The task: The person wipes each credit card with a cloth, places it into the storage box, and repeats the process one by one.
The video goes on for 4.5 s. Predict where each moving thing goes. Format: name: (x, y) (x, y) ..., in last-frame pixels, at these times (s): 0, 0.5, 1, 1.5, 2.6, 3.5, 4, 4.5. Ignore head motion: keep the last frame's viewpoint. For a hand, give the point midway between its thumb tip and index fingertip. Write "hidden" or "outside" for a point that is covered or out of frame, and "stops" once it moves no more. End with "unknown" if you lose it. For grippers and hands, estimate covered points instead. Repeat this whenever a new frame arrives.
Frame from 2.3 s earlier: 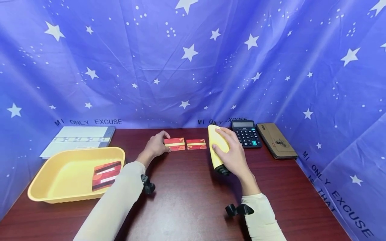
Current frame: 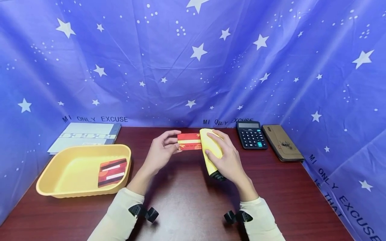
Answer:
folded yellow cloth: (211, 152) (207, 154) (200, 157) (202, 157) (217, 150) stops
left hand: (182, 140) (188, 140) (190, 141) (191, 142) (181, 140) (179, 136) (178, 138) (177, 134)
right hand: (209, 143) (204, 146) (197, 149) (199, 149) (215, 141) stops

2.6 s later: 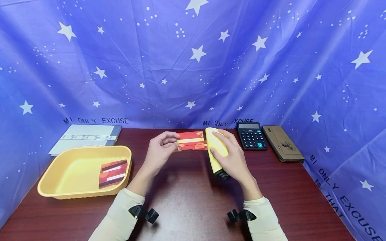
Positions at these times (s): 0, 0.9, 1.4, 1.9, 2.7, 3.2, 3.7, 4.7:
folded yellow cloth: (217, 151) (217, 151) (216, 151) (216, 150) (212, 153) (206, 156) (199, 158) (215, 151)
left hand: (181, 141) (179, 137) (178, 138) (177, 135) (183, 140) (188, 142) stops
right hand: (215, 142) (215, 141) (215, 142) (215, 142) (210, 144) (203, 147) (195, 151) (213, 142)

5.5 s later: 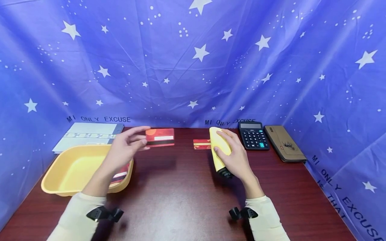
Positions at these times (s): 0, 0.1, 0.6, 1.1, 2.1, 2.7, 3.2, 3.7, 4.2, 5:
folded yellow cloth: (220, 150) (220, 150) (222, 150) (222, 150) (223, 149) (231, 147) stops
red credit card: (160, 137) (151, 138) (116, 149) (114, 159) (116, 166) stops
left hand: (151, 135) (141, 135) (103, 147) (106, 155) (116, 149) (170, 135) (189, 136) (197, 140) (200, 145) (197, 143)
right hand: (219, 140) (219, 140) (220, 140) (220, 140) (222, 140) (230, 137) stops

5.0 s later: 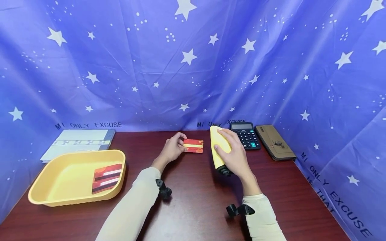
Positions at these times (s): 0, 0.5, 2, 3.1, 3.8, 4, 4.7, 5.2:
folded yellow cloth: (220, 149) (215, 148) (200, 155) (208, 151) (212, 150) stops
red credit card: (193, 146) (192, 140) (185, 143) (189, 143) (186, 139) (186, 138) (184, 137) (181, 137)
left hand: (189, 145) (186, 140) (184, 142) (183, 142) (178, 142) (178, 141) (176, 138) (173, 138)
right hand: (219, 139) (214, 139) (197, 147) (205, 143) (211, 141) stops

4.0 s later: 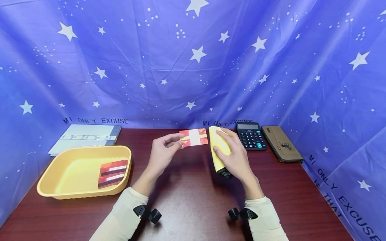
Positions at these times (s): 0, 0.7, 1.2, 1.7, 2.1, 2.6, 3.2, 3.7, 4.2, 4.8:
folded yellow cloth: (220, 149) (220, 149) (218, 150) (218, 150) (216, 150) (212, 152) (205, 155) (200, 157) (202, 157) (216, 151)
red credit card: (194, 137) (192, 136) (188, 135) (190, 139) (190, 139) (192, 140) (190, 142) (187, 142) (188, 143) (192, 143)
right hand: (218, 140) (218, 140) (216, 141) (217, 141) (214, 142) (210, 144) (202, 147) (197, 150) (199, 149) (215, 141)

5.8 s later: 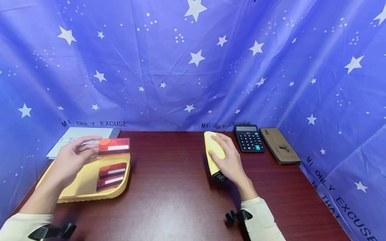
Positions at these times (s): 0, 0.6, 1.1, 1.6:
folded yellow cloth: (215, 154) (221, 160) (222, 162) (223, 165)
red credit card: (114, 147) (106, 164) (111, 170) (113, 172)
left hand: (101, 145) (96, 161) (101, 168) (100, 162)
right hand: (213, 145) (219, 151) (220, 154) (221, 156)

